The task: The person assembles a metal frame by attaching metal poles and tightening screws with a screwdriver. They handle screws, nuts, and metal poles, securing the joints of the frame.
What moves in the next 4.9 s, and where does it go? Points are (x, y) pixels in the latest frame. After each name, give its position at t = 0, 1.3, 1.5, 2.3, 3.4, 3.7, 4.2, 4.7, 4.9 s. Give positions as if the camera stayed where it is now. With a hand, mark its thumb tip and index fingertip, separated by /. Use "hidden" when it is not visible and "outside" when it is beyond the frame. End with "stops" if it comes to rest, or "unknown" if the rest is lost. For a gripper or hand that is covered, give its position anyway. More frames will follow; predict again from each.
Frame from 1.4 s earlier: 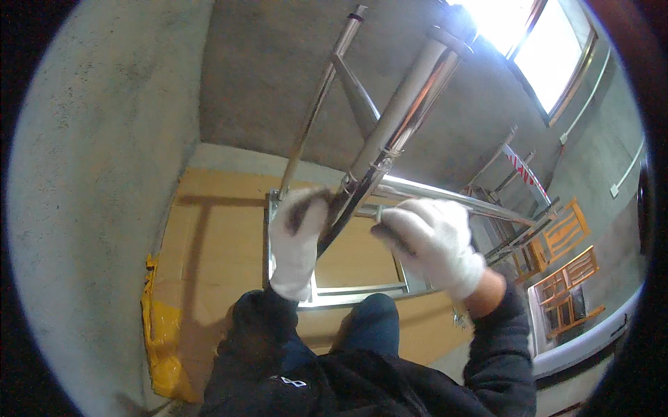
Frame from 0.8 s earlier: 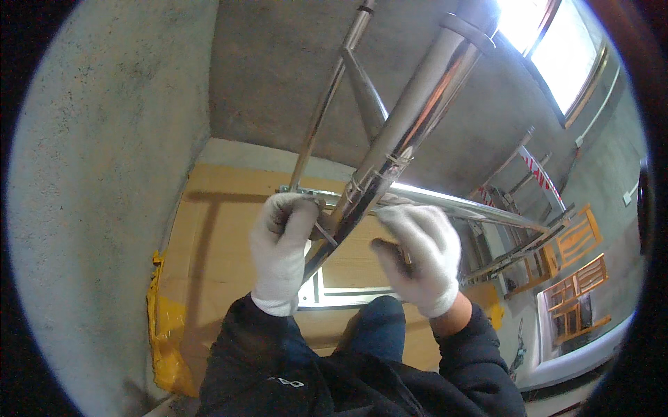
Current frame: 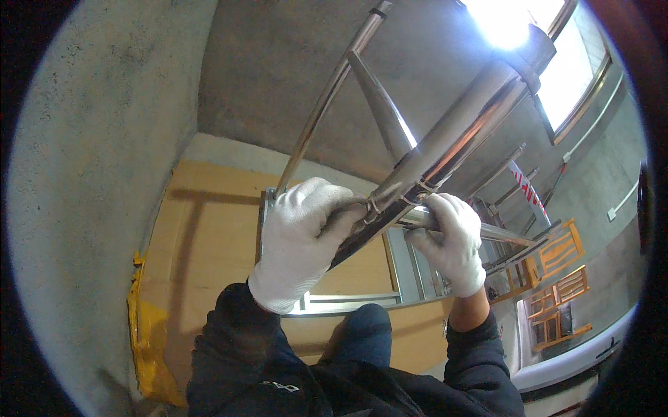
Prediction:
small metal hex key: (360, 202) (336, 234) (343, 220) (346, 222) (344, 222) (346, 235) (347, 239) (355, 198) (356, 195)
left hand: (353, 211)/(352, 203) (337, 197)/(333, 195) (338, 193)/(333, 192) (323, 222)/(336, 201) (332, 217)/(354, 199) (333, 229)/(354, 215) (330, 231)/(338, 216) (343, 206)/(347, 193) (347, 206)/(347, 190)
right hand: (415, 237)/(426, 200) (367, 267)/(374, 236) (340, 264)/(336, 242) (371, 264)/(376, 238) (399, 232)/(419, 194) stops

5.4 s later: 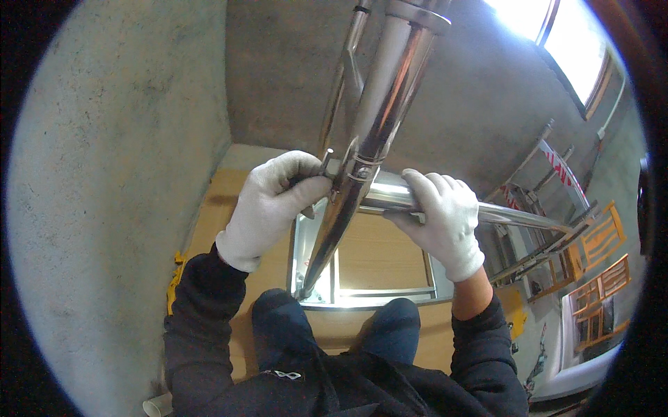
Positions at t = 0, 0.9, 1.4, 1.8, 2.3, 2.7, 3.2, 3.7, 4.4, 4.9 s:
small metal hex key: (326, 165) (319, 156) (332, 158) (340, 164) (350, 173) (346, 175) (339, 172) (330, 170) (332, 154) (324, 153)
left hand: (325, 185)/(328, 176) (319, 166)/(327, 175) (332, 176)/(335, 170) (334, 183)/(332, 172) (338, 185)/(339, 174) (333, 187)/(334, 173) (332, 186)/(333, 180) (334, 181)/(325, 177) (329, 167)/(326, 180) (328, 148)/(337, 175)
right hand: (393, 215)/(409, 177) (396, 213)/(411, 175) (408, 209)/(417, 173) (410, 208)/(418, 173) (402, 209)/(415, 172) (401, 209)/(413, 171) (389, 207)/(414, 148) (334, 159)/(381, 100) (343, 158)/(383, 97) (414, 168)/(432, 121)

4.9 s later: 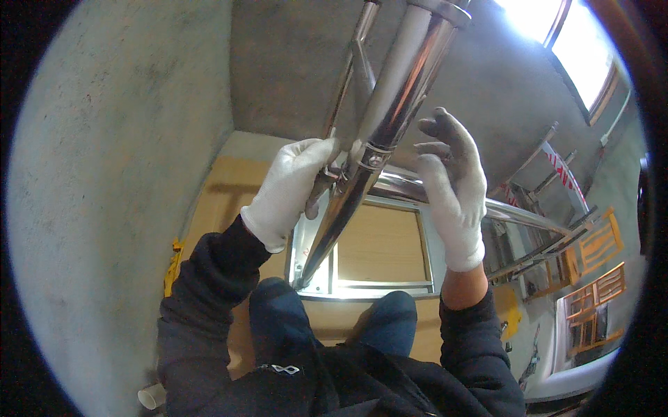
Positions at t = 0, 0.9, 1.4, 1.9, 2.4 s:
left hand: (335, 136)/(343, 164) (333, 193)/(339, 169) (327, 212)/(284, 171) (303, 217)/(254, 181) (333, 225)/(291, 182)
right hand: (421, 160)/(440, 115) (457, 230)/(479, 202) (362, 255)/(366, 250) (347, 269)/(349, 268) (359, 250)/(352, 247)

